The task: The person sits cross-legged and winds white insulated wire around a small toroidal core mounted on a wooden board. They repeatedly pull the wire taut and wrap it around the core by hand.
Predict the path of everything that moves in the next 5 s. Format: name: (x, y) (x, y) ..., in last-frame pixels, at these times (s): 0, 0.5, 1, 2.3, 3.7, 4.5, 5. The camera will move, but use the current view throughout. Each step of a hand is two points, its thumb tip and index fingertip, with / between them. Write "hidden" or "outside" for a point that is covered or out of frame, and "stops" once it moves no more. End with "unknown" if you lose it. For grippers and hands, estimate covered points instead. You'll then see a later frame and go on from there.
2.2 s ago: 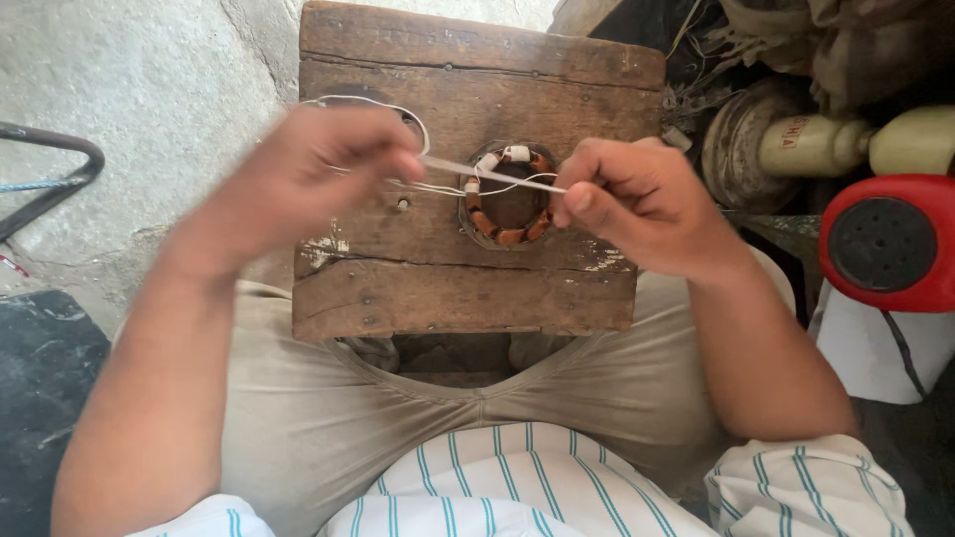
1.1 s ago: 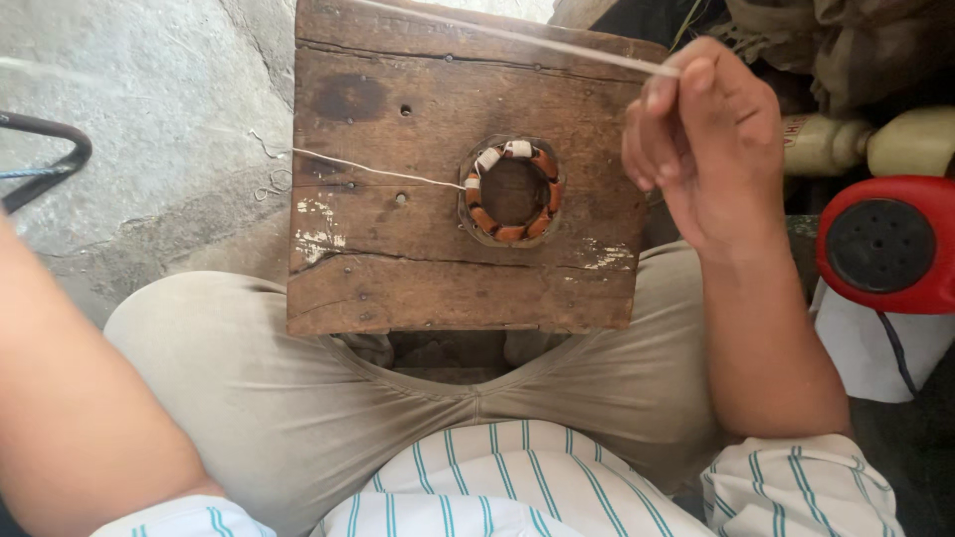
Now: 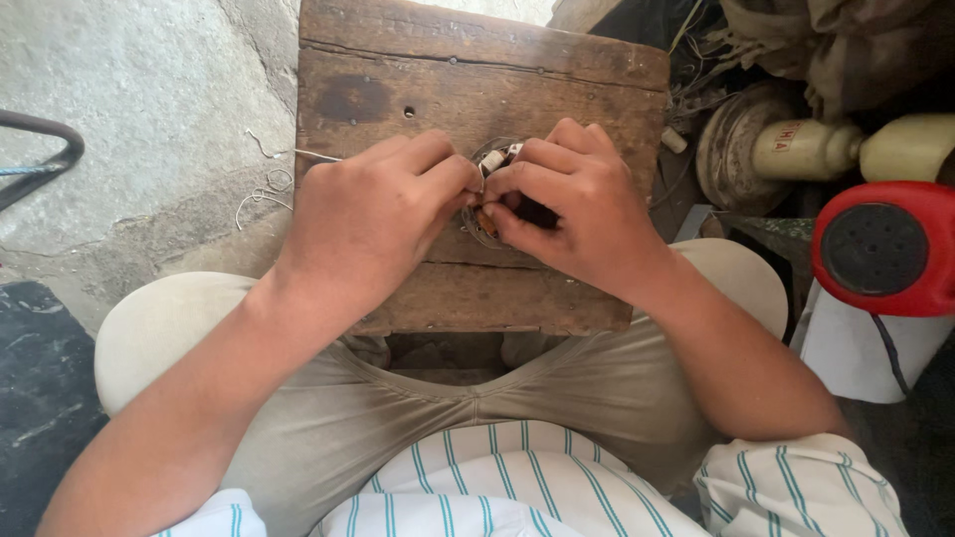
white insulated wire: (480, 182) (471, 185) (483, 180) (422, 178) (434, 164) (458, 181) (472, 191)
left hand: (460, 193)/(457, 182) (449, 159)/(434, 150) (468, 196)/(455, 186) (272, 62)/(260, 19) unknown
right hand: (495, 211)/(499, 198) (510, 195)/(516, 180) (507, 193)/(513, 178) (594, 153)/(565, 179) (597, 178)/(579, 212) (516, 219)/(551, 97) (492, 284)/(485, 114)

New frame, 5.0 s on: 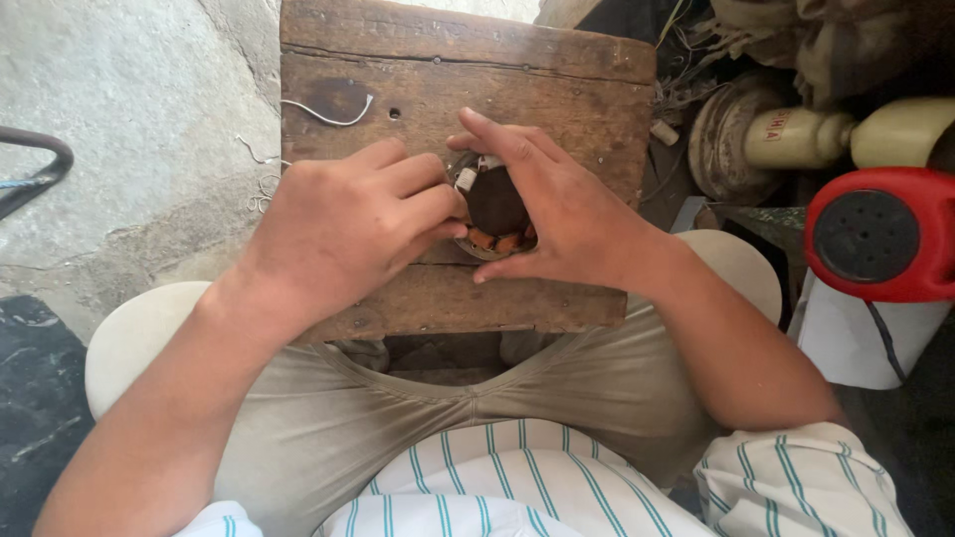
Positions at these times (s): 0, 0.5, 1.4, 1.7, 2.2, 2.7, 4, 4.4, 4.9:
white insulated wire: (457, 191) (343, 182) (349, 186) (351, 184) (441, 211) stops
left hand: (447, 229)/(428, 209) (423, 223)/(428, 210) (446, 224)/(451, 211) (451, 240)/(450, 223) (456, 268)/(453, 165) (450, 267)/(445, 172) (462, 263)/(463, 162) (463, 260)/(468, 156) (465, 259)/(470, 152)
right hand: (480, 284)/(466, 114) (468, 269)/(465, 114) (484, 216)/(492, 193) (484, 215)/(493, 194) (464, 244)/(471, 208) (457, 246)/(457, 209) (480, 218)/(477, 200) (480, 220)/(478, 202) (473, 213)/(470, 200)

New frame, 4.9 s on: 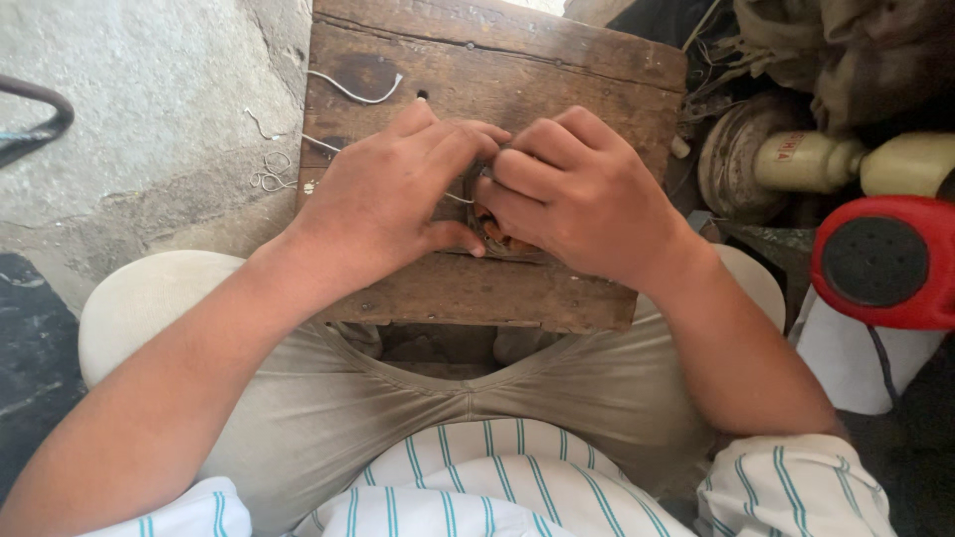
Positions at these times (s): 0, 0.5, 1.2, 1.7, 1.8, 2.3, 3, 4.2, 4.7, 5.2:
white insulated wire: (460, 198) (449, 191) (376, 168) (470, 177) (466, 169) (455, 173) (449, 188) (444, 188) (479, 181) (474, 183)
left hand: (481, 250)/(496, 141) (467, 227)/(479, 126) (453, 214)/(462, 194) (458, 183)/(445, 171) (453, 178)/(440, 166) (472, 244)/(498, 125) (473, 246)/(488, 128) (469, 242)/(477, 140) (475, 188)/(462, 172) (464, 189)/(454, 165)
right hand: (494, 204)/(493, 191) (471, 203)/(482, 182) (506, 169)/(512, 153) (510, 193)/(517, 173) (508, 198)/(515, 177) (493, 196)/(501, 178) (500, 201)/(505, 188) (505, 182)/(509, 166) (510, 171)/(517, 158) (489, 191)/(496, 176)

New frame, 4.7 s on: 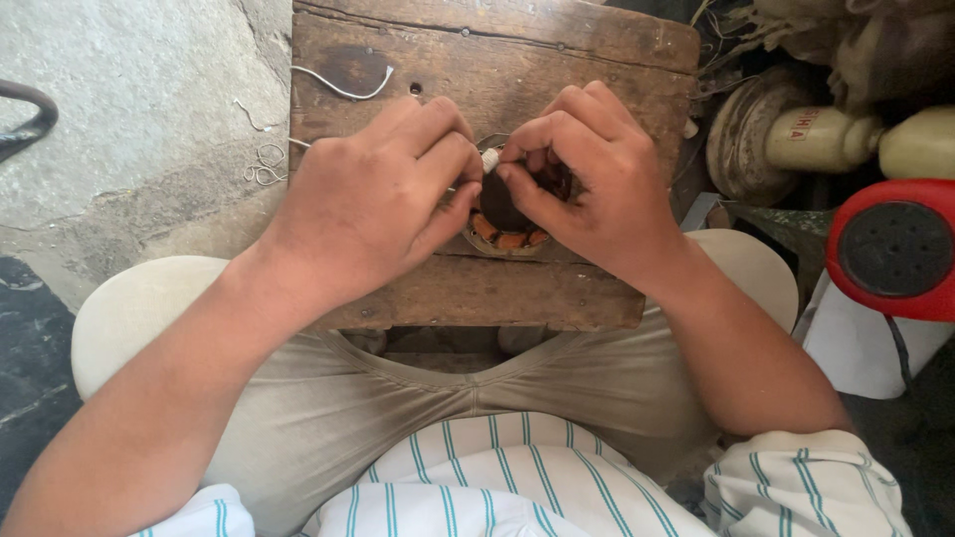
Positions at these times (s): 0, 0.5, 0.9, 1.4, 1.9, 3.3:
white insulated wire: (475, 179) (469, 182) (439, 186) (477, 187) (435, 156) (520, 170)
left hand: (471, 187)/(456, 171) (459, 188)/(448, 163) (470, 188)/(463, 154) (492, 216)/(480, 159) (441, 125)/(430, 104) (468, 170)/(448, 177)
right hand: (506, 168)/(514, 155) (486, 189)/(492, 174) (499, 171)/(509, 151) (495, 181)/(512, 168) (500, 190)/(515, 169) (637, 203)/(614, 210)

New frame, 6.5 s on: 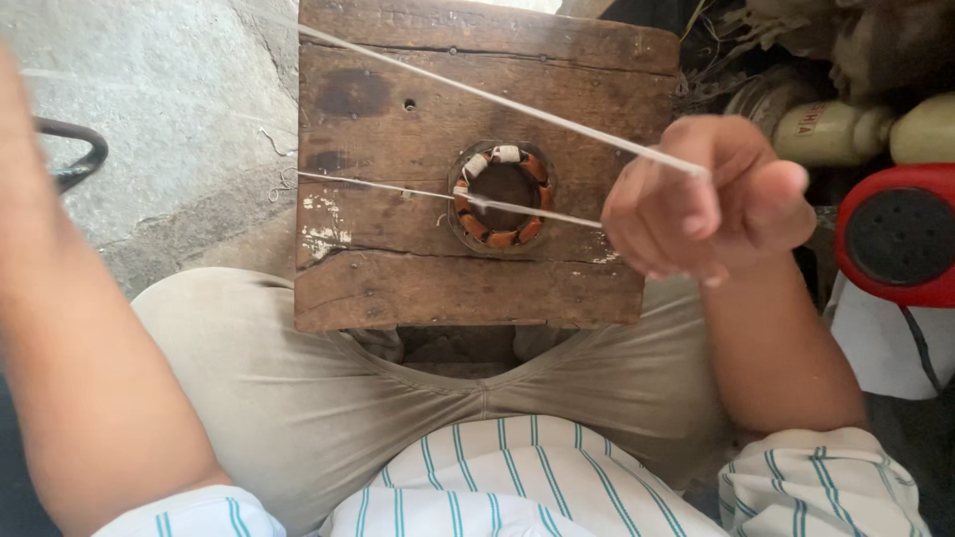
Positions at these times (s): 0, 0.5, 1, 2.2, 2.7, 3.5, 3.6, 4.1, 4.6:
white insulated wire: (500, 101) (503, 189) (391, 192) (542, 27) (493, 163) (515, 165) (457, 88) (500, 180) (426, 150)
right hand: (788, 176)/(689, 240) (560, 198)/(536, 221) (485, 204)/(491, 183) outside/(880, 157) (566, 190)/(500, 207) (610, 173)/(550, 207) (636, 160)/(591, 201) (570, 193)/(540, 226) (565, 166)/(546, 202)

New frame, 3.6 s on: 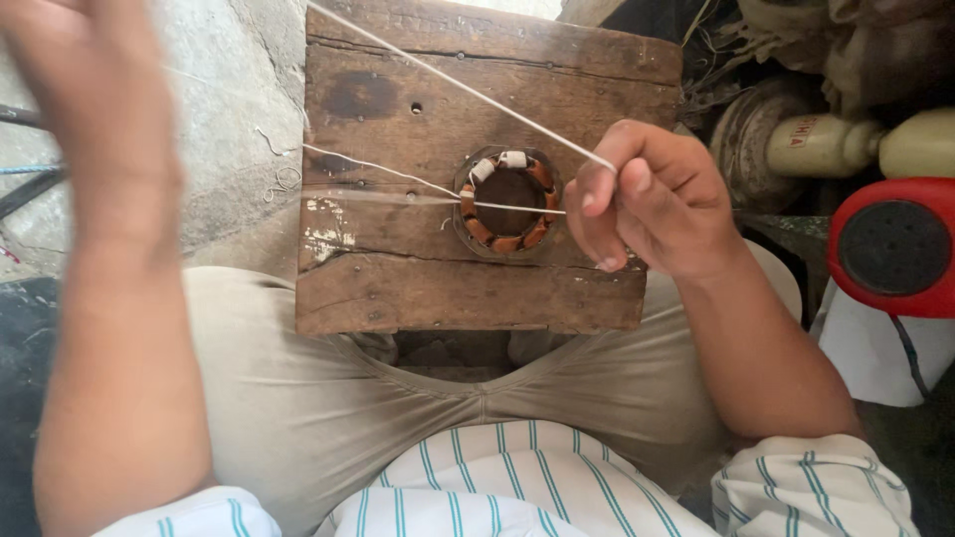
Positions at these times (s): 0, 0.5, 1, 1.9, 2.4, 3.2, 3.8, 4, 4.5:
white insulated wire: (470, 91) (510, 184) (437, 152) (469, 198) (317, 155) (425, 191) (444, 190) (397, 159) (527, 181)
left hand: outside/(175, 21) (434, 191)/(450, 189) outside (453, 200)/(443, 180) (474, 209)/(453, 182) (484, 209)/(442, 167) (421, 153)/(413, 211) (166, 25)/(269, 152) (488, 175)/(484, 125)
right hand: (648, 169)/(601, 208) (581, 199)/(548, 231) (576, 172)/(554, 207) (466, 266)/(485, 100) (482, 244)/(493, 104) (474, 226)/(481, 182) (475, 228)/(484, 182) (483, 254)/(490, 221) (547, 210)/(525, 223)

